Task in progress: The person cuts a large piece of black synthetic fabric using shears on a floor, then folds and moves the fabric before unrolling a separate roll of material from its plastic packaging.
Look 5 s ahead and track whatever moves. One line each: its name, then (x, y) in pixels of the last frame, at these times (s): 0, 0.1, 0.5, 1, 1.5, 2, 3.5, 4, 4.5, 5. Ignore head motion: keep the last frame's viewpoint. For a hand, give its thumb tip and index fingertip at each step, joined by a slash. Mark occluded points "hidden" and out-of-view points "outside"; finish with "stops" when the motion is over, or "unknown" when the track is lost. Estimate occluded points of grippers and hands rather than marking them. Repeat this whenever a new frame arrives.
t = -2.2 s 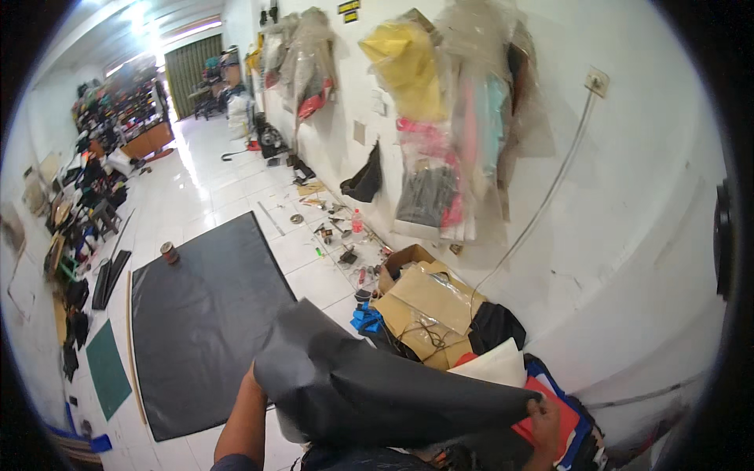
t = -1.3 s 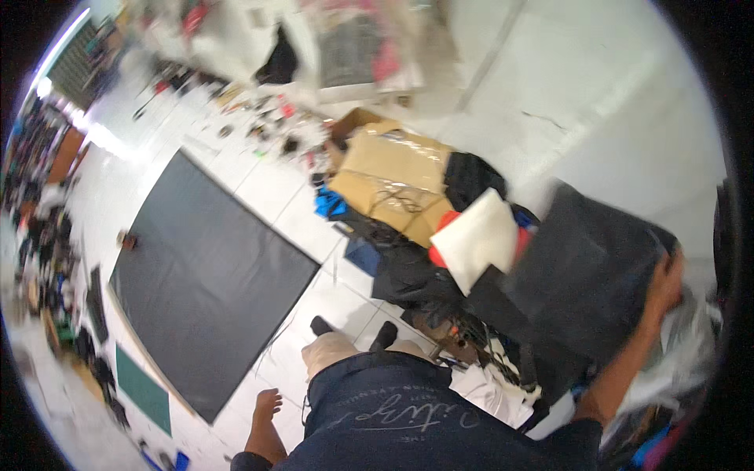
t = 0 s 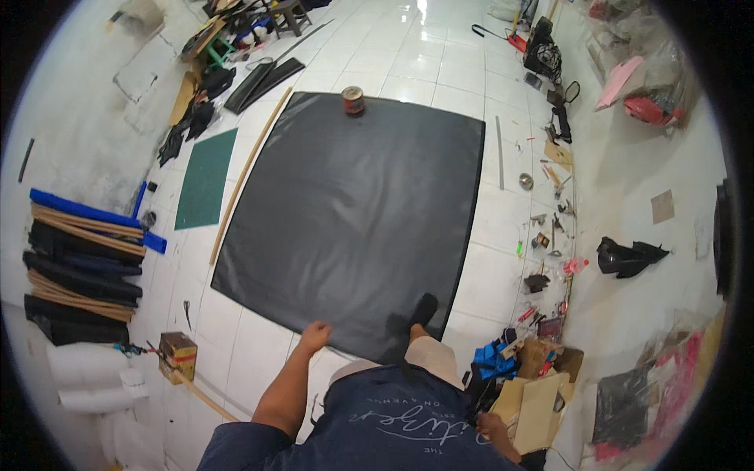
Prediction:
left hand: (331, 331)/(329, 330) (334, 319)/(333, 324) (356, 293)/(353, 300) (388, 95)/(385, 103) (411, 115)/(410, 123) (377, 43)/(378, 47) outside outside outside outside
right hand: (480, 408)/(478, 416) (512, 359)/(515, 361) (510, 161)/(512, 163) (527, 219)/(528, 227) (524, 61)/(524, 64) (478, 65)/(479, 70) (475, 2)/(477, 6) outside outside outside

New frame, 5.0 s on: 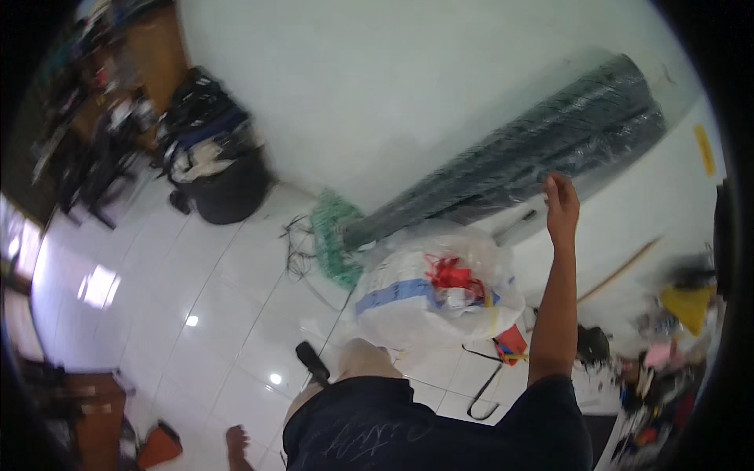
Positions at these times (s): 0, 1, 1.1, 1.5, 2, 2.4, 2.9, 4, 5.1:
black fabric roll in green-patterned plastic wrap: (501, 153) (510, 138) (515, 132) (511, 70) outside outside outside outside (364, 10)
left hand: (236, 427)/(238, 426) (210, 283)/(210, 286) (203, 261)/(203, 262) (324, 58)/(328, 58) unknown
right hand: (547, 179)/(546, 174) (623, 52)/(644, 74) (625, 52)/(647, 74) outside unknown

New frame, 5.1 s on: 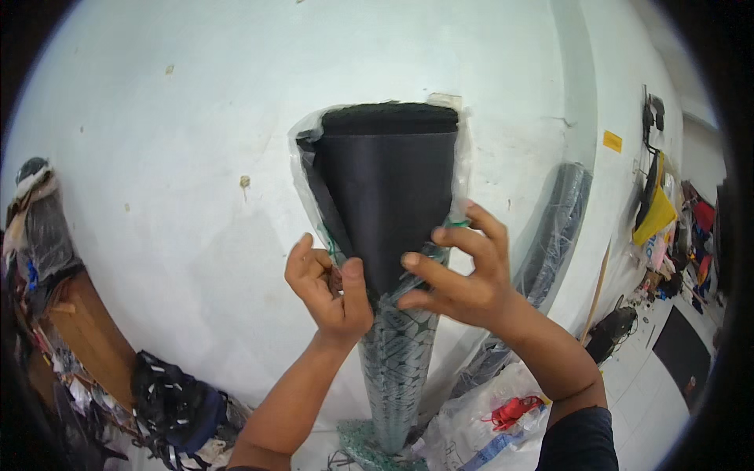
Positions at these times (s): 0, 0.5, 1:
black fabric roll in green-patterned plastic wrap: (394, 300) (383, 284) (386, 288)
left hand: (363, 262)/(315, 230) (312, 230)/(304, 243) (355, 321)/(346, 312)
right hand: (408, 302)/(419, 266) (441, 267)/(460, 243) (398, 334)/(438, 305)

